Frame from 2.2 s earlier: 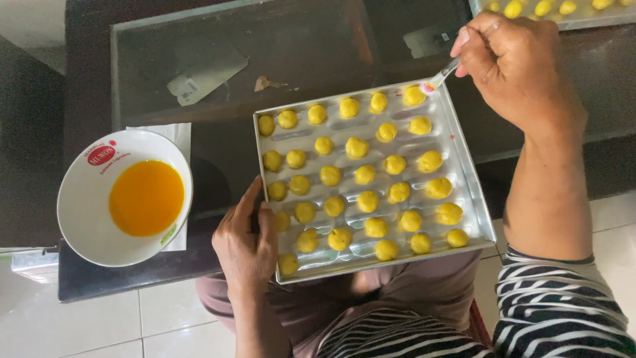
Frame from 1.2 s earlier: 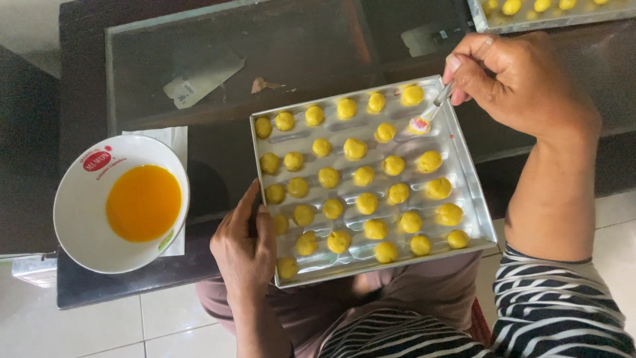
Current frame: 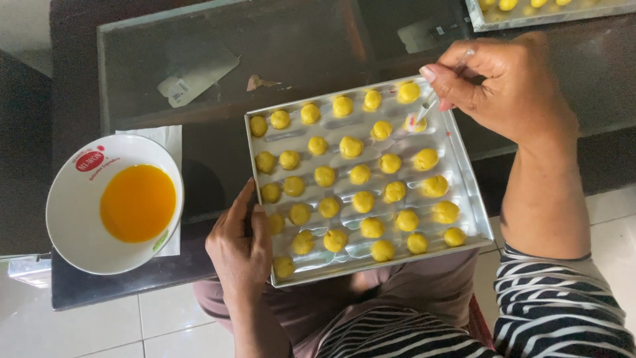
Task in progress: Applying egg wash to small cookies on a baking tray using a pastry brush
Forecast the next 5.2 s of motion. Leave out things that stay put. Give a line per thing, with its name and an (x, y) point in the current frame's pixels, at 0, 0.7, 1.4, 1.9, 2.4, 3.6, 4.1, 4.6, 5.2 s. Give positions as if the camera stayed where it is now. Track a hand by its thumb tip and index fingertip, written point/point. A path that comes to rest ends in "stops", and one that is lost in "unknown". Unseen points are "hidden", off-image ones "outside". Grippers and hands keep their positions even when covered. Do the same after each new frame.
small pastry brush with clear handle: (437, 93) (448, 123) (437, 129) (450, 121) (455, 153) (435, 155) (455, 141) (525, 233) (509, 231)
right hand: (427, 67)/(438, 85) (443, 95)/(452, 116) (420, 119)/(428, 120) (437, 96)/(451, 110) (441, 150)/(445, 147) (408, 139)/(440, 150) (438, 115)/(455, 127) (538, 234)/(515, 231) (509, 235)/(498, 224)

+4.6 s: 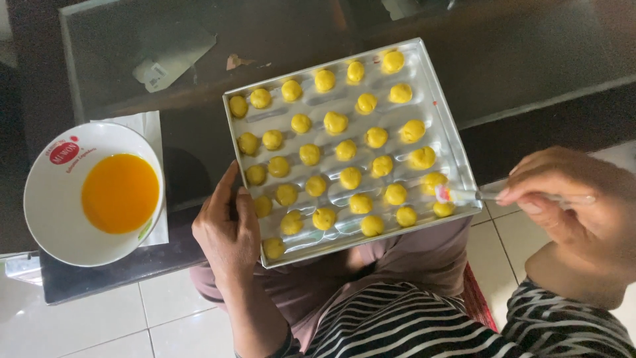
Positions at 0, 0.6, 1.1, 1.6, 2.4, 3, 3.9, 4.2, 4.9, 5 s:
small pastry brush with clear handle: (512, 197) (497, 196) (510, 188) (509, 188) (509, 202) (491, 214) (470, 215) (463, 220) (461, 219) (467, 212)
right hand: (525, 197)/(503, 196) (496, 201)/(486, 191) (516, 183)/(501, 183) (506, 181)/(500, 185) (507, 199)/(498, 197) (492, 214)/(481, 215) (472, 220)/(458, 211) (463, 223)/(452, 220) (461, 220)/(452, 219) (467, 211)/(457, 210)

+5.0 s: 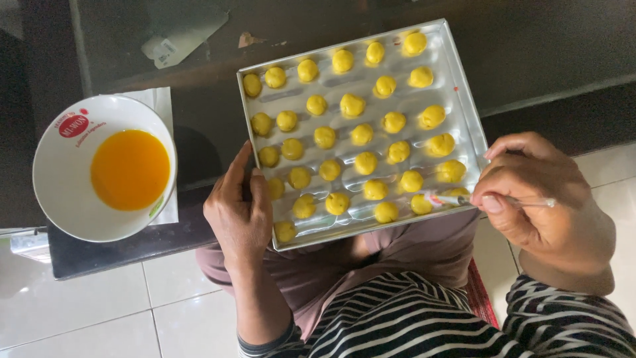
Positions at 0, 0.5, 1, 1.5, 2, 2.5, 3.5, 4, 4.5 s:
small pastry brush with clear handle: (489, 201) (483, 218) (452, 220) (445, 219) (433, 230) (332, 239) (340, 232) (344, 216) (368, 210)
right hand: (490, 199)/(477, 199) (487, 213)/(474, 222) (455, 226)/(444, 222) (444, 221)/(442, 219) (429, 239)/(425, 232) (345, 253)/(324, 240) (344, 238)/(332, 236) (349, 222)/(339, 220) (369, 211)/(362, 214)

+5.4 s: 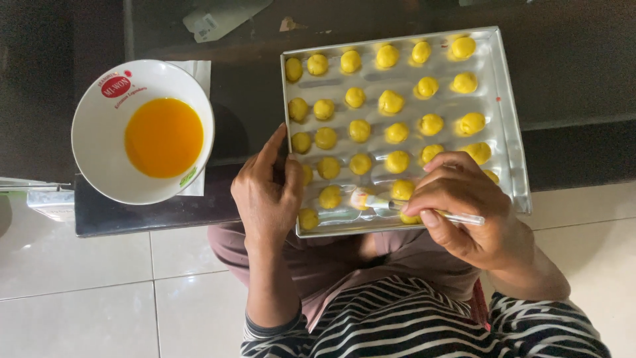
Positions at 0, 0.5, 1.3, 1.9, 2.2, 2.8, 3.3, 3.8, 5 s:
small pastry brush with clear handle: (415, 209) (432, 204) (476, 212) (496, 204) (508, 200) (538, 205) (528, 202) (591, 200) (542, 166)
right hand: (423, 212)/(408, 212) (440, 208)/(424, 208) (490, 207)/(466, 218) (510, 199)/(485, 208) (527, 201)/(492, 200) (554, 198)/(524, 203) (546, 202)/(511, 202) (621, 194)/(579, 195) (559, 169)/(527, 165)

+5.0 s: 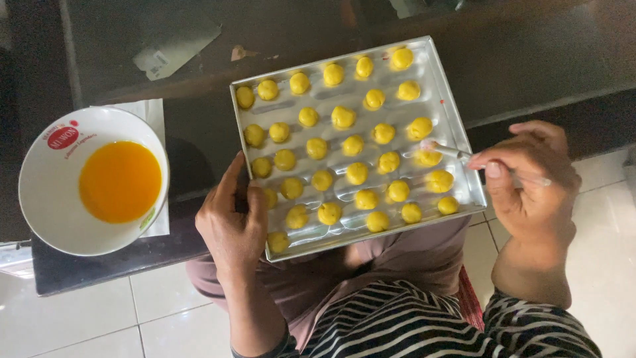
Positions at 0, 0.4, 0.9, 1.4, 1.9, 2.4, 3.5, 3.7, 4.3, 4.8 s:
small pastry brush with clear handle: (484, 162) (495, 168) (499, 180) (489, 172) (446, 179) (422, 185) (361, 183) (335, 186) (302, 196) (292, 156)
right hand: (496, 164)/(472, 162) (511, 167)/(490, 163) (516, 172)/(493, 179) (506, 165)/(479, 168) (456, 178)/(440, 180) (429, 183)/(416, 184) (366, 188)/(352, 182) (342, 193)/(325, 182) (307, 207)/(290, 198) (296, 163)/(282, 157)

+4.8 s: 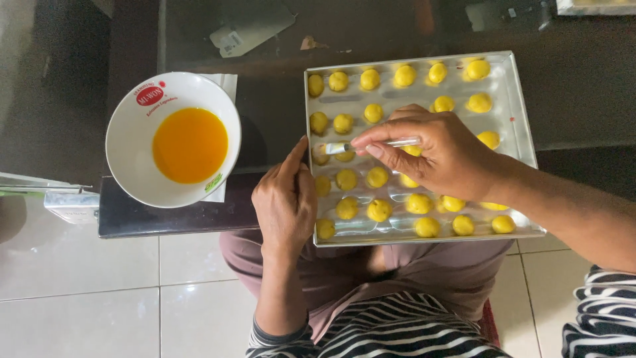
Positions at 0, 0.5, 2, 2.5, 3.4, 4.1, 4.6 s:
small pastry brush with clear handle: (366, 145) (391, 131) (427, 125) (437, 121) (460, 123) (480, 106) (523, 98)
right hand: (369, 153)/(355, 145) (392, 127)/(383, 134) (432, 118)/(418, 130) (442, 111)/(426, 124) (457, 113)/(452, 123) (473, 100)/(467, 99) (522, 71)/(522, 95)

